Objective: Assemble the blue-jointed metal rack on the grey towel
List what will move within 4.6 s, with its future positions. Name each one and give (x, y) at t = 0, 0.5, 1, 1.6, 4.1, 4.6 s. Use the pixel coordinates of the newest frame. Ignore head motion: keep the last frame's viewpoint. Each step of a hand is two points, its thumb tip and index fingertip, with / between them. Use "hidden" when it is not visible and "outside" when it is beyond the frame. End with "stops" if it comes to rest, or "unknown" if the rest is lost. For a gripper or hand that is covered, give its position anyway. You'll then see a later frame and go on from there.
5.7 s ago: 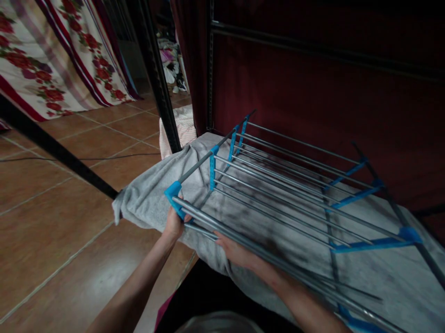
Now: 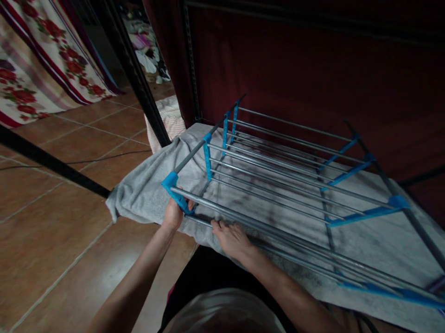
metal rack with blue joints: (271, 194) (270, 196) (271, 193) (273, 190) (275, 188) (277, 183)
left hand: (184, 190)/(186, 203) (183, 203)/(190, 209) unknown
right hand: (218, 231)/(213, 224) (222, 235)/(212, 225) (224, 243)/(217, 234) (220, 255)/(208, 245) (207, 214)/(196, 202) unknown

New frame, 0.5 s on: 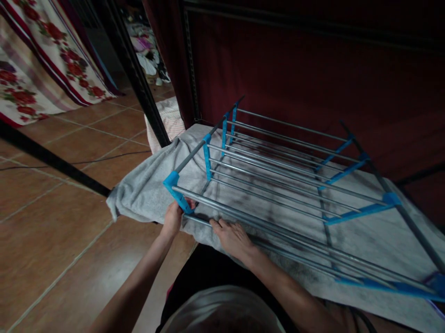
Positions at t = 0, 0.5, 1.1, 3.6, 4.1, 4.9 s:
metal rack with blue joints: (268, 194) (269, 192) (270, 188) (272, 186) (275, 182) (278, 175)
right hand: (221, 233)/(211, 224) (223, 241)/(216, 233) (219, 251)/(206, 242) (205, 211)/(195, 200) unknown

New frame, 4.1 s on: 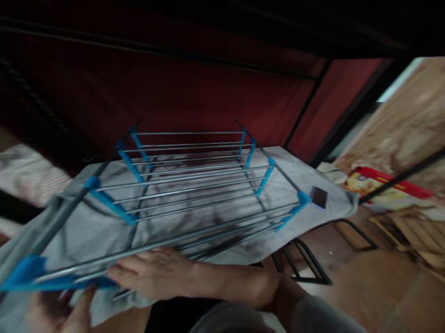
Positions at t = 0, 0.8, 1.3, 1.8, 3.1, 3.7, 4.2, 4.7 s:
metal rack with blue joints: (201, 191) (203, 183) (205, 181) stops

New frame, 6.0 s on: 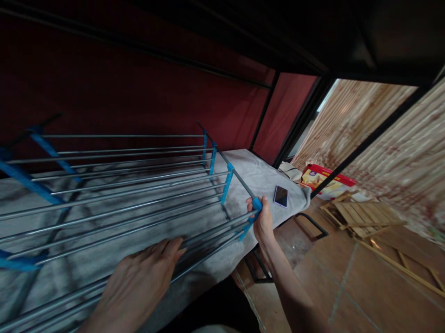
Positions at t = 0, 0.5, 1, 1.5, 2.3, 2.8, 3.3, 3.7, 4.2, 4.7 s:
metal rack with blue joints: (149, 202) (150, 205) (149, 204) (144, 210) (141, 222) (136, 219) (136, 225) (128, 224) stops
silver metal rod: (191, 266) (191, 266) (191, 266) (191, 266) (191, 266) (191, 266) (161, 294) (171, 285) (158, 292) (150, 294)
left hand: (173, 254)/(179, 250) (179, 248)/(182, 247) (147, 267)/(152, 260) (156, 260)/(156, 264) (132, 282)/(111, 289) (131, 282)/(118, 279) outside outside unknown
right hand: (264, 195)/(249, 204) (263, 196)/(249, 204) (262, 196)/(250, 204) (263, 198)/(250, 203) (265, 204)/(261, 202) (264, 200)/(261, 202) (258, 230)/(257, 217) outside outside outside

